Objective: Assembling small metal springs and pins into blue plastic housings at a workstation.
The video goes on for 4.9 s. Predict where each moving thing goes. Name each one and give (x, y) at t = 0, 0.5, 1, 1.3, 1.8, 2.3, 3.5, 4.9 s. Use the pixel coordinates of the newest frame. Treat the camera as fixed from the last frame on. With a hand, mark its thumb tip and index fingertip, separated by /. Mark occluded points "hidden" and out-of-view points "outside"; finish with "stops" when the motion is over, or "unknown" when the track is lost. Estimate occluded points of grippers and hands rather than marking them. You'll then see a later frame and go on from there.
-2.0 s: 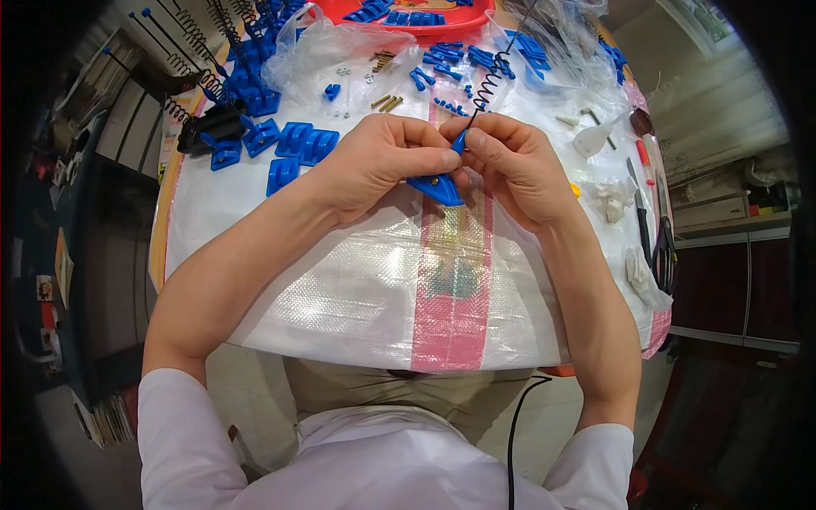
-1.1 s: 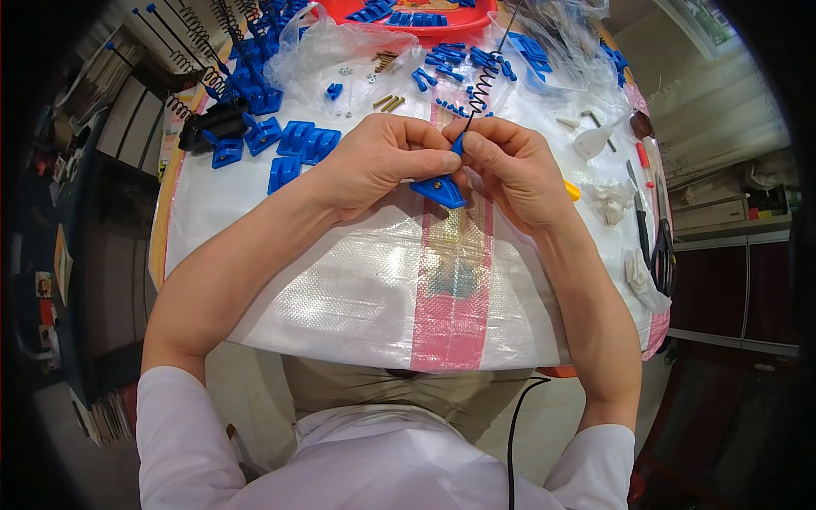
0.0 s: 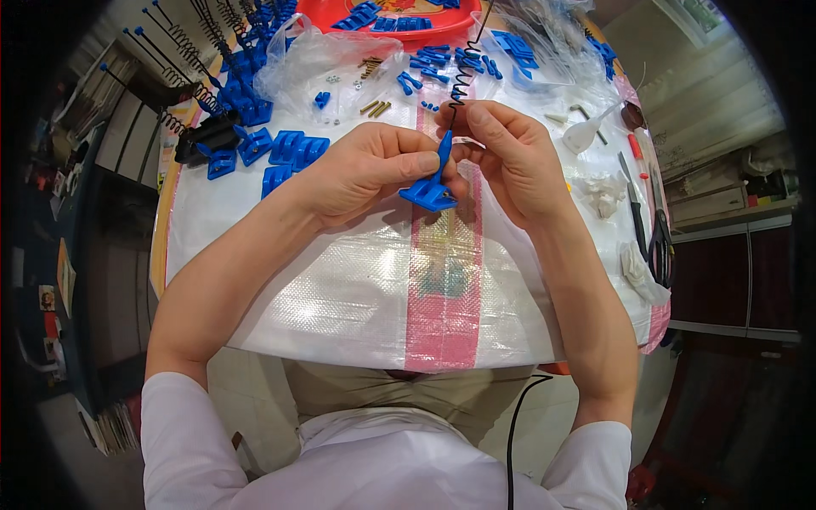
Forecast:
left hand: (438, 153)/(453, 172) (438, 157)/(458, 173) (439, 161)/(458, 174) (439, 159)/(459, 175) (441, 162)/(456, 161) (438, 153)/(457, 159) (431, 138)/(450, 159) (434, 144)/(451, 165)
right hand: (471, 110)/(447, 109) (453, 120)/(445, 123) (457, 117)/(447, 121) (460, 115)/(444, 118) (455, 113)/(449, 117) (459, 117)/(445, 119) (467, 116)/(451, 113) (460, 118)/(448, 123)

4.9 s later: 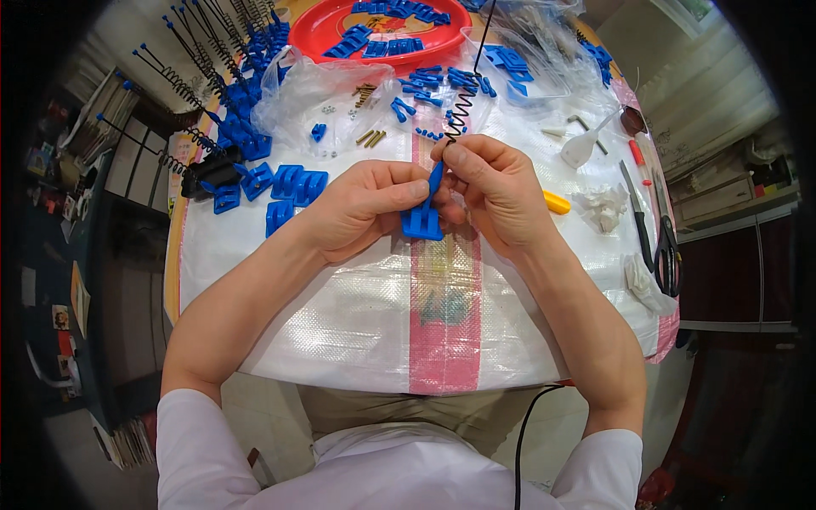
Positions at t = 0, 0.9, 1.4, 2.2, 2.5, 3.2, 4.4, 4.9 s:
black coiled antenna with blue plastic base: (451, 135) (462, 142) (463, 145) (464, 144) (474, 146) (482, 143) (483, 153) (482, 154)
left hand: (426, 176)/(446, 194) (427, 186)/(435, 184) (429, 187)/(436, 185) (430, 185)/(436, 178) (434, 185)/(435, 170) (430, 178)/(437, 168) (425, 177)/(428, 164) (424, 176)/(428, 165)
right hand: (451, 147)/(440, 152) (448, 166)/(441, 161) (442, 173)/(435, 164) (444, 168)/(435, 162) (455, 164)/(448, 149) (460, 160)/(452, 145) (449, 172)/(445, 156) (446, 174)/(445, 154)

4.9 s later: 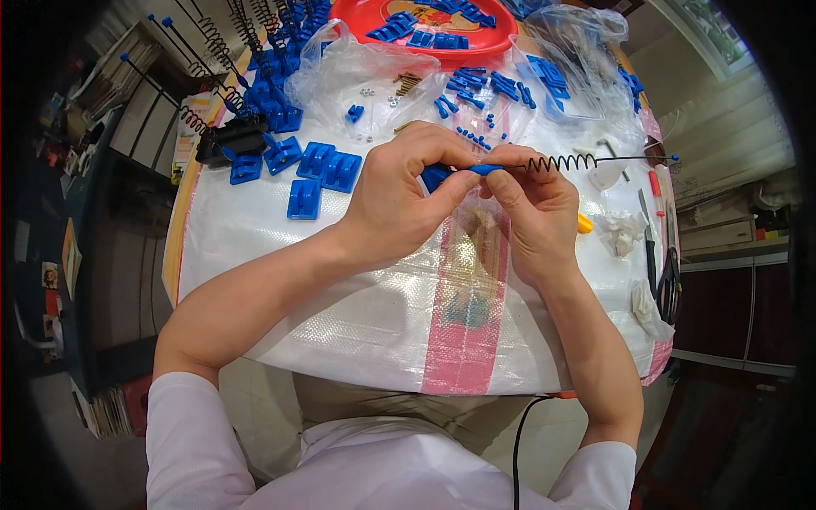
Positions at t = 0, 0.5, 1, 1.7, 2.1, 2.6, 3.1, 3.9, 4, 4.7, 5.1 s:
black coiled antenna with blue plastic base: (528, 166) (528, 163) (528, 164) (527, 166) (531, 168) (530, 169) (528, 168) (508, 157) (505, 157) stops
left hand: (467, 177)/(474, 167) (467, 179)/(472, 167) (468, 179)/(473, 167) (466, 180)/(477, 166) (471, 174)/(476, 157) (467, 170)/(475, 155) (463, 167)/(470, 151) (475, 190)/(478, 170) (473, 188)/(476, 168) (472, 189)/(474, 172) (470, 191)/(471, 175)
right hand: (488, 179)/(490, 159) (489, 176)/(486, 160) (489, 176)/(486, 160) (485, 180)/(488, 160) (488, 179)/(489, 157) (491, 180)/(496, 152) (505, 172)/(507, 156) (491, 169)/(488, 152) (488, 170)/(484, 150) (492, 183)/(498, 163) (486, 182)/(493, 166)

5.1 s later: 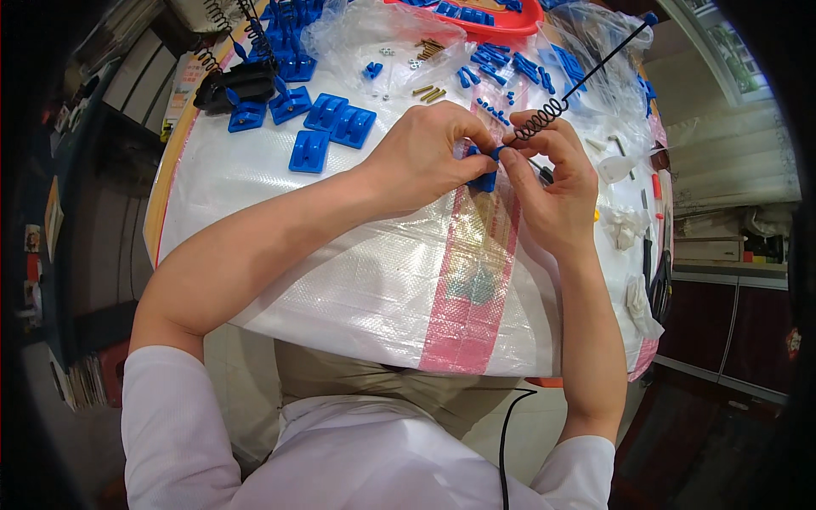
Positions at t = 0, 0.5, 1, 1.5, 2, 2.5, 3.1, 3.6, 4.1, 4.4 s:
left hand: (486, 163)/(489, 148) (487, 165)/(489, 148) (484, 164)/(491, 144) (483, 127)/(503, 91) (513, 144)/(525, 123) (510, 143)/(519, 128) stops

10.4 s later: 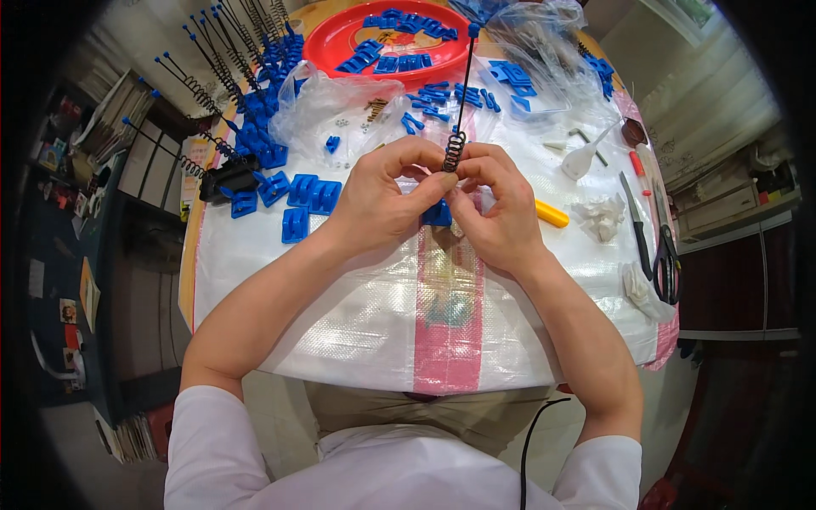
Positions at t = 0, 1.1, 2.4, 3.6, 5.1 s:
right hand: (451, 190)/(453, 171) (444, 190)/(448, 181) (444, 190)/(447, 180) (444, 189)/(448, 181) (477, 175)/(474, 152)

